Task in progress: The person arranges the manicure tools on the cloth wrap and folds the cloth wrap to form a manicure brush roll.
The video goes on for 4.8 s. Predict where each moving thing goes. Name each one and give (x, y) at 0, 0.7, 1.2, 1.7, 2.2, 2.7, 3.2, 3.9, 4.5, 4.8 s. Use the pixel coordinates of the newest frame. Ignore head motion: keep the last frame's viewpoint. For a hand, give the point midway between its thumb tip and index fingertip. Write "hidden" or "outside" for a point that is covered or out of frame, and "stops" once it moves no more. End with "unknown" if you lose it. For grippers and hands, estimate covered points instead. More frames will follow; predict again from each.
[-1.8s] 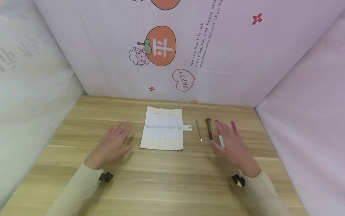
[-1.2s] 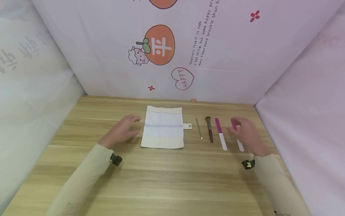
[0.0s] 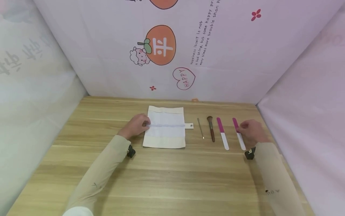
pink and white nail file: (239, 134) (238, 133) (237, 132) (237, 129) (221, 120) (195, 112) (170, 110) (159, 104) (154, 111) (153, 115)
right hand: (242, 128) (242, 131) (243, 131) (242, 124) (225, 116) (199, 108) (174, 105) (165, 101) (160, 107) (159, 112)

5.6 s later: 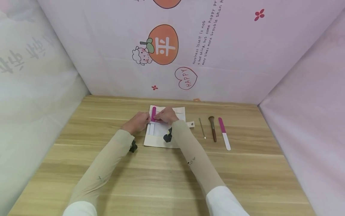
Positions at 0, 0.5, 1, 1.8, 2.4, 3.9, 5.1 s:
left hand: (152, 121) (152, 121) (152, 121) (158, 123) stops
right hand: (158, 117) (158, 113) (158, 117) (181, 112) (218, 116) (227, 128) (223, 120)

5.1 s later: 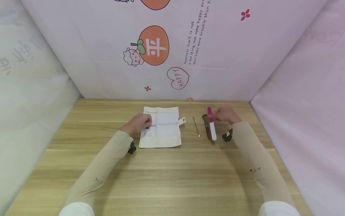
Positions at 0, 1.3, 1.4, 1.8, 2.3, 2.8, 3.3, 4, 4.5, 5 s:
pink and white nail file: (212, 124) (166, 108) (165, 107) (163, 102) (158, 106) (155, 115) (155, 121) (154, 124) stops
right hand: (215, 118) (168, 102) (168, 101) (169, 96) (163, 100) (160, 110) (159, 116) (160, 116) (160, 114) (160, 117)

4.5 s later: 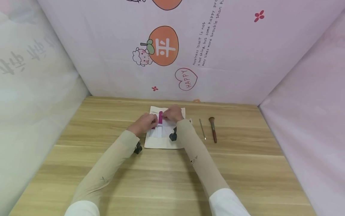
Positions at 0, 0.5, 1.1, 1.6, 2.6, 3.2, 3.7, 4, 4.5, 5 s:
thin metal cuticle pusher: (203, 129) (203, 129) (203, 129) (203, 129) (202, 129) (201, 130) (199, 123) (195, 115) (177, 111) (171, 110)
left hand: (161, 124) (160, 124) (162, 125) (167, 125) stops
right hand: (166, 115) (166, 118) (181, 111) (205, 116) (205, 126) (204, 126) (203, 118) (197, 110) (179, 105) (174, 104)

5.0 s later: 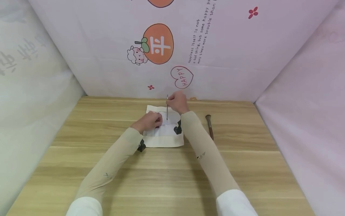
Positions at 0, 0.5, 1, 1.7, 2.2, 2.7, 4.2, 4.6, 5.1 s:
thin metal cuticle pusher: (167, 108) (164, 113) (164, 121) (164, 125) (164, 125) (164, 125) (164, 130) stops
left hand: (165, 124) (164, 123) (164, 123) (165, 123) (164, 123) (165, 123) (166, 124) (169, 123) (171, 125)
right hand: (171, 102) (169, 107) (168, 116) (170, 117) (170, 117) (168, 118) (185, 114) (204, 117) (216, 123)

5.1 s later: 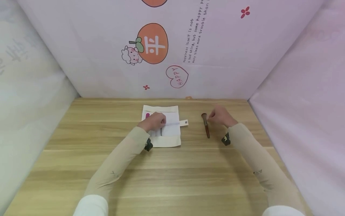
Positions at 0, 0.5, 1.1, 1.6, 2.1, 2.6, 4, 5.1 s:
brown-handled brush: (206, 125) (206, 125) (205, 123) (196, 113) (179, 104) (170, 108) (165, 119) (164, 121)
right hand: (212, 121) (210, 122) (208, 121) (198, 109) (182, 99) (173, 104) (170, 114) (168, 112)

